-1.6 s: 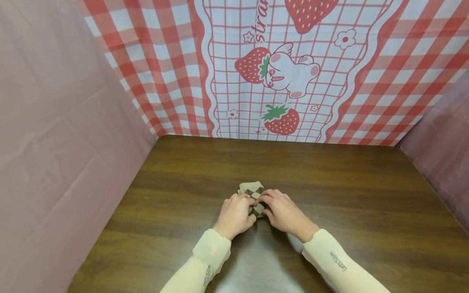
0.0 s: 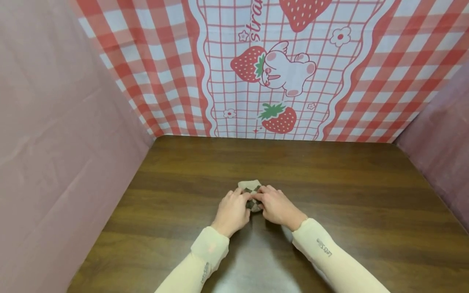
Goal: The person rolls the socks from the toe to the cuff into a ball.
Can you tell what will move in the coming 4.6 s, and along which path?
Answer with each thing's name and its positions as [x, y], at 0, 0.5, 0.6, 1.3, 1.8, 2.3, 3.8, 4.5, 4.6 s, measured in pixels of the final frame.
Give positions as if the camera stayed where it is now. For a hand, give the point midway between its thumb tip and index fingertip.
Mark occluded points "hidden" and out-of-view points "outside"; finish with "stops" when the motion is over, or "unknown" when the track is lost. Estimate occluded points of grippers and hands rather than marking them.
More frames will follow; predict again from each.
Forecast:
left hand: [254, 203] [254, 201] [254, 201] [254, 199] [253, 197] [252, 198] [253, 196] stops

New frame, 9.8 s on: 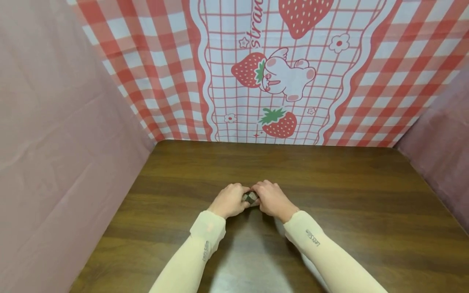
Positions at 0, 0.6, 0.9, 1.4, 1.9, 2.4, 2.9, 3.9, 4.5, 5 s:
pair of beige and brown argyle socks: [251, 198] [252, 201] [254, 206] [254, 207] [254, 209] [255, 209] [258, 211] [262, 191] [267, 191] [271, 197]
left hand: [255, 197] [255, 203] [256, 205] [255, 206] [254, 206] [253, 207] [254, 207] [255, 180] [262, 183] [265, 188]
right hand: [259, 196] [260, 200] [259, 201] [257, 202] [255, 205] [255, 205] [255, 208] [270, 189] [274, 190] [277, 196]

